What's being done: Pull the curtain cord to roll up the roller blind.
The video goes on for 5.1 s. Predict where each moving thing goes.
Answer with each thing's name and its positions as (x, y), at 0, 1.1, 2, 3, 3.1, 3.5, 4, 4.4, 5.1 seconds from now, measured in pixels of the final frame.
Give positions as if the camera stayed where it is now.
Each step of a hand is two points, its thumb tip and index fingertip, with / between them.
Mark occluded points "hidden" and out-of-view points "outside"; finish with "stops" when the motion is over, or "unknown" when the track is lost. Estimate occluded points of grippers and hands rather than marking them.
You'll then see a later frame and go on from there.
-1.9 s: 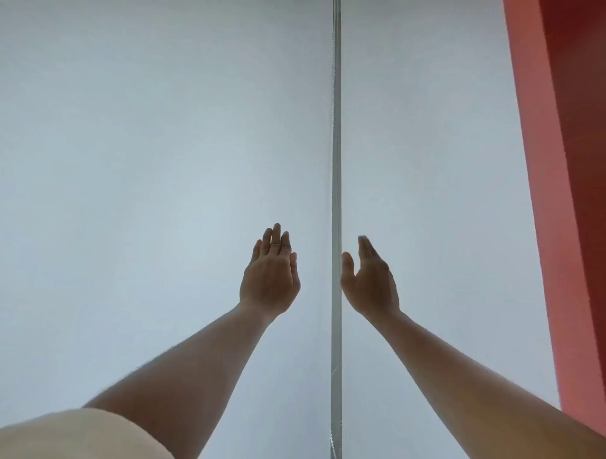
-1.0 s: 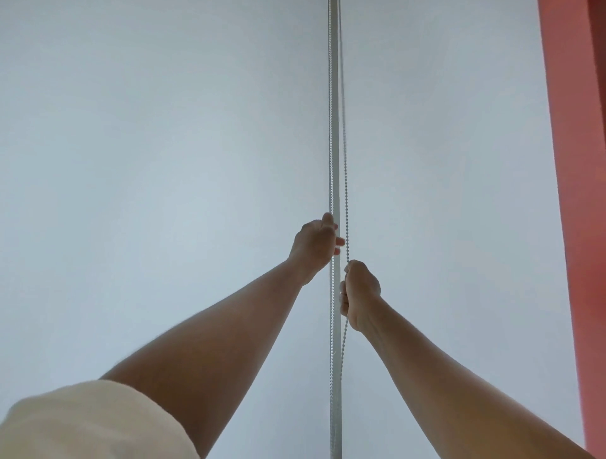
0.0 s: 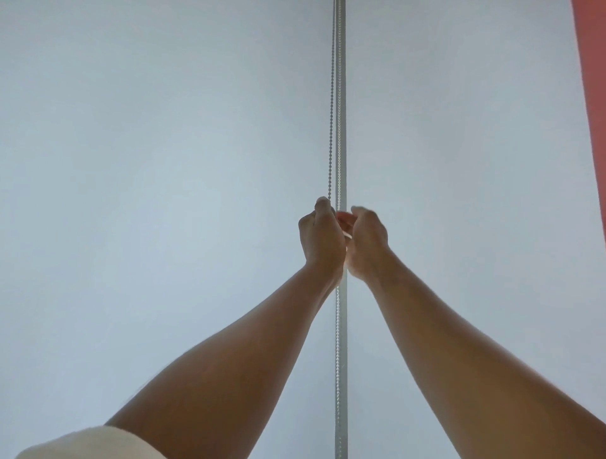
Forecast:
white beaded blind cord: (329, 189) (323, 179) (315, 188) (316, 210) (315, 233) (314, 167) (320, 206) (321, 239) (308, 252)
white roller blind: (166, 227) (146, 249) (137, 261) (132, 255) (133, 250) (124, 246) (92, 243) (86, 226) (118, 206)
left hand: (326, 207)/(336, 232) (300, 219)/(321, 231) (307, 192)/(314, 227) (288, 230)/(319, 247) (291, 210)/(325, 225) (301, 174)/(312, 204) (311, 207)/(341, 245) (315, 255)/(309, 288) (305, 161)/(327, 187)
right hand: (349, 212)/(334, 217) (324, 187)/(302, 216) (336, 246)/(315, 256) (319, 218)/(295, 249) (319, 244)/(296, 276) (313, 259)/(320, 297) (338, 172)/(311, 188) (326, 149)/(325, 166) (312, 251)/(317, 284)

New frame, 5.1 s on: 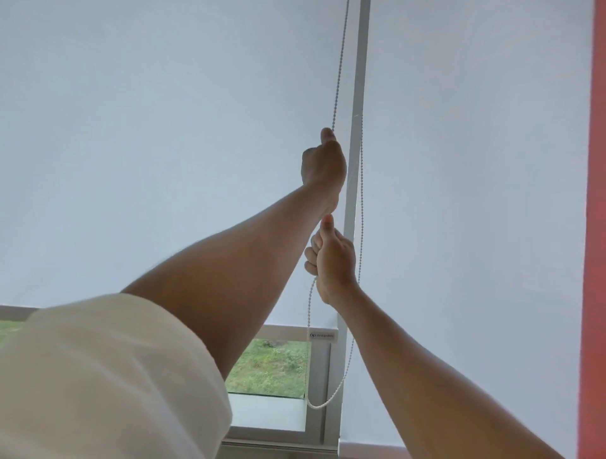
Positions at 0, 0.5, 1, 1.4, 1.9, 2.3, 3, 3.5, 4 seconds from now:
white beaded blind cord: (322, 218) (342, 191) (337, 221) (338, 178) (325, 225) (324, 191) (318, 235) (311, 233) (318, 244)
white roller blind: (173, 163) (178, 147) (183, 142) (184, 127) (183, 104) (178, 95) (177, 84) (183, 73) (179, 57)
left hand: (324, 133)/(343, 159) (337, 201)/(356, 233) (330, 234)/(344, 261) (318, 157)/(347, 168) (317, 142)/(312, 167) (317, 199)/(328, 234) (297, 209)/(326, 228) (306, 148)/(312, 177) (319, 150)/(335, 188)
right hand: (325, 217)/(329, 245) (351, 174)/(331, 187) (357, 137)/(351, 164) (339, 186)/(313, 214) (327, 229)/(317, 260) (340, 182)/(321, 184) (339, 167)/(324, 197) (312, 238)/(311, 266) (336, 175)/(328, 179)

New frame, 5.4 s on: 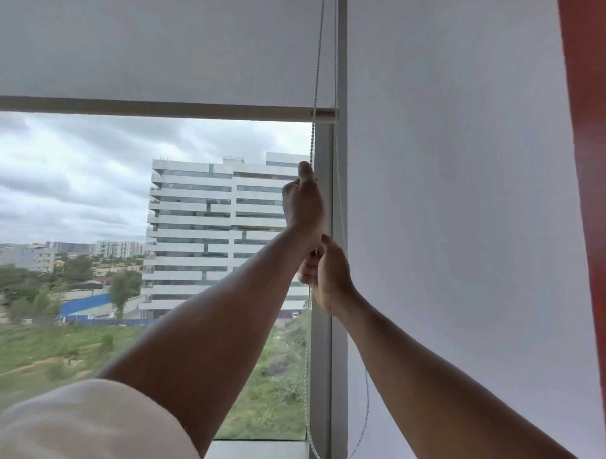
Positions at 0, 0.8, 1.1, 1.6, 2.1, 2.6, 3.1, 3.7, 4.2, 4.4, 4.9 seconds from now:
white beaded blind cord: (312, 256) (311, 234) (313, 204) (306, 246) (308, 226) (306, 257) (304, 219) (312, 192) (321, 240) (323, 222) (328, 276)
white roller blind: (169, 57) (179, 54) (180, 46) (175, 31) (163, 5) outside outside outside hidden hidden hidden
left hand: (304, 166)/(316, 195) (298, 245)/(317, 276) (288, 187)/(319, 202) (291, 155)/(297, 185) (303, 237)/(302, 264) (295, 185)/(322, 200) (294, 127)/(322, 154) (308, 215)/(331, 248) (315, 252)/(341, 281) (315, 286)/(324, 316) (321, 364)/(329, 393)
right hand: (317, 238)/(313, 255) (327, 152)/(319, 180) (314, 215)/(297, 241) (312, 237)/(298, 264) (324, 163)/(299, 178) (319, 182)/(293, 209) (303, 221)/(304, 261) (324, 178)/(305, 187) (320, 202)/(307, 208) (319, 229)/(309, 234) (323, 295)/(312, 299)

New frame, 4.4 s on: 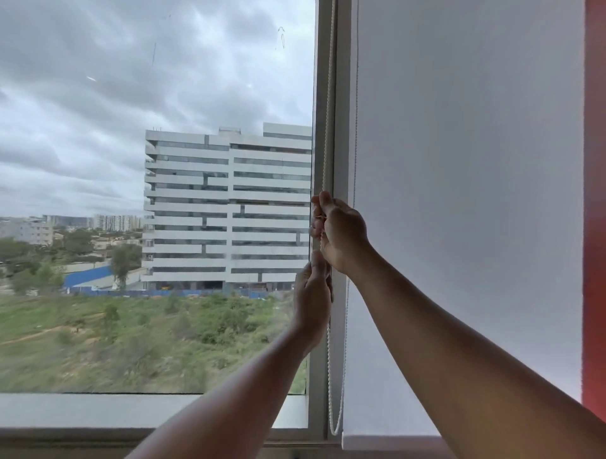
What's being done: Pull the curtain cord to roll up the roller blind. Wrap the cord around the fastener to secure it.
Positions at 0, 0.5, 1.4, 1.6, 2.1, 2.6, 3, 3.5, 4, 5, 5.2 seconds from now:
white beaded blind cord: (325, 189) (329, 244) (324, 280) (322, 283) (304, 310) (300, 330) (293, 335) (293, 335) (307, 313) (352, 295) (347, 289)
black cylindrical cord fastener: hidden outside outside outside outside outside outside outside (287, 443) (298, 410) (297, 411)
left hand: (316, 252)/(325, 281) (322, 325)/(329, 351) (316, 395)/(325, 411) (311, 402)/(321, 418) (293, 406)/(306, 415) (290, 400)/(300, 410) (281, 394)/(290, 404) (284, 393)/(293, 404) (289, 394)/(299, 395) (299, 386)/(300, 382) (303, 393)/(301, 388)
right hand: (321, 197)/(310, 202) (323, 262)/(314, 265) (313, 356)/(310, 354) (312, 373)/(309, 370) (295, 440)/(293, 446) outside outside outside (283, 439)/(291, 430) (296, 405)/(305, 387) (293, 400)/(311, 375)

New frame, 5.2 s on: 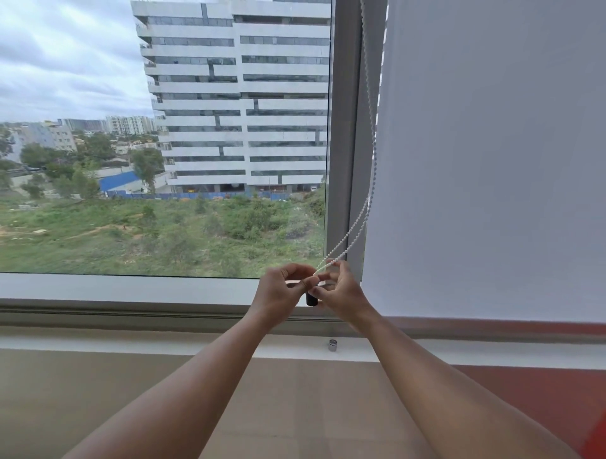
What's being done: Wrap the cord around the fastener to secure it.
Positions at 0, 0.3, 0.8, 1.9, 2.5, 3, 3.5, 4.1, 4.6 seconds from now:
white beaded blind cord: (373, 170) (363, 168) (367, 166) (368, 178) (340, 180) (358, 197) (350, 209) (348, 208) (343, 189)
black cylindrical cord fastener: (312, 294) (310, 291) (305, 284) (307, 273) (305, 271) (320, 269) (317, 272) (316, 274) (304, 280)
small clear fastener cap: (332, 344) (332, 344) (332, 344) (332, 344) (332, 344) (329, 342) (325, 340) (315, 337) (309, 306)
left hand: (318, 279)/(316, 274) (322, 280)/(317, 271) (317, 273)/(312, 261) (317, 272)/(311, 259) (316, 270)/(309, 254) (329, 268)/(322, 252) (325, 273)/(318, 256) (323, 274)/(317, 258) (315, 278)/(309, 263)
right hand: (308, 285)/(327, 263) (309, 283)/(313, 273) (302, 281)/(309, 268) (315, 273)/(315, 261) (324, 306)/(318, 298) (325, 333)/(323, 325) (334, 348)/(327, 342) (317, 336)/(316, 337) (311, 308)/(311, 306)

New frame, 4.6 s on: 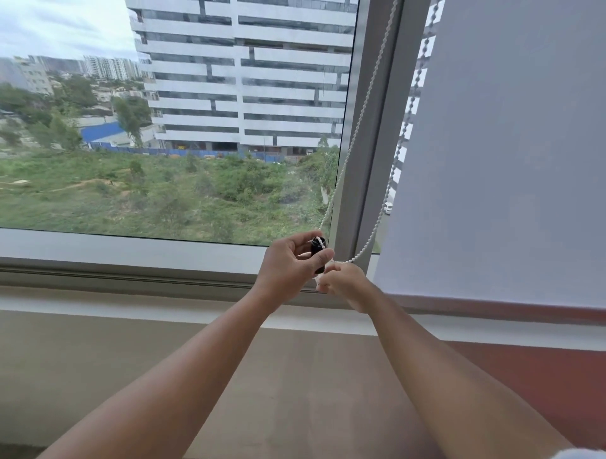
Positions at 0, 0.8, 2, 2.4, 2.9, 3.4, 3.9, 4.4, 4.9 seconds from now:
white beaded blind cord: (371, 151) (385, 125) (377, 121) (375, 120) (386, 122) (414, 120) (418, 122) (377, 122) (370, 118)
black cylindrical cord fastener: (318, 254) (322, 258) (318, 253) (320, 252) (323, 252) (324, 247) (325, 252) (332, 280) (338, 291)
small clear fastener cap: (318, 281) (338, 228) (322, 233) (324, 234) (328, 234) (329, 231) (330, 238) (338, 267) (343, 278)
left hand: (331, 253)/(323, 236) (337, 253)/(326, 238) (335, 248)/(333, 235) (338, 249)/(335, 237) (337, 253)/(328, 224) (333, 254)/(322, 231) (331, 255)/(319, 231) (339, 281)/(337, 268) (342, 290)/(341, 279)
right hand: (320, 283)/(320, 280) (329, 224)/(331, 222) (320, 229)/(317, 218) (320, 232)/(323, 225) (323, 234)/(317, 225) (327, 230)/(323, 221) (326, 235)/(327, 228) (338, 259)/(341, 259) (345, 273)/(342, 273)

